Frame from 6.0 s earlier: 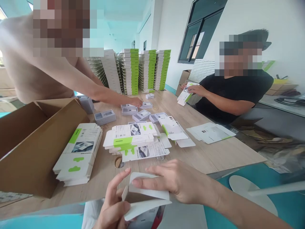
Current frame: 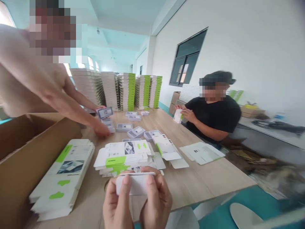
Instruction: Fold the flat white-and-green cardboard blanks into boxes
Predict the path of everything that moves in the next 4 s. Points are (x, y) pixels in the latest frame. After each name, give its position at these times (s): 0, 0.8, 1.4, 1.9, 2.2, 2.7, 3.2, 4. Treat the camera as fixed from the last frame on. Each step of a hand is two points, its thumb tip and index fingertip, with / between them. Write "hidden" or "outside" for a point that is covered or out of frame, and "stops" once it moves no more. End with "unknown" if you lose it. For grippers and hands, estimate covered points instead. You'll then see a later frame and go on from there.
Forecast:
white-and-green cardboard box: (136, 184) (130, 182) (129, 178) (127, 175) (132, 178) (126, 178) (130, 173) (134, 182)
left hand: (121, 175)/(123, 178) (119, 171)/(112, 181) (119, 169)/(114, 169) (114, 170)/(117, 168) (117, 171)/(120, 170) (117, 169)/(120, 165) (124, 175)/(121, 168) (130, 169)/(126, 166)
right hand: (148, 174)/(139, 172) (139, 172)/(141, 185) (140, 172)/(136, 167) (137, 167)/(130, 170) (140, 172)/(132, 173) (139, 169)/(132, 171) (143, 165)/(134, 167) (149, 163)/(133, 162)

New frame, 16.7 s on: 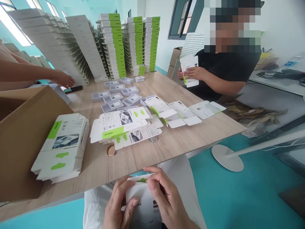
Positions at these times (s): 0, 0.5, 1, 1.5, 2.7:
white-and-green cardboard box: (142, 202) (137, 183) (127, 150) (132, 147) (131, 146)
left hand: (134, 197)/(135, 184) (125, 185)/(127, 176) (112, 140)/(114, 141) (118, 135)/(120, 137) (109, 135)/(124, 132)
right hand: (150, 181)/(147, 190) (147, 167)/(146, 177) (137, 140)/(132, 145) (142, 133)/(133, 135) (146, 124)/(138, 133)

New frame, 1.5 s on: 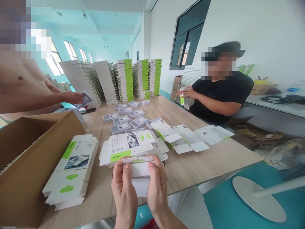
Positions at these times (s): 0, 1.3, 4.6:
white-and-green cardboard box: (128, 144) (128, 144) (142, 184)
left hand: (127, 160)/(128, 161) (119, 158)/(132, 156) (136, 181)/(140, 185)
right hand: (149, 159)/(140, 161) (152, 150)/(145, 159) (152, 169)/(137, 172)

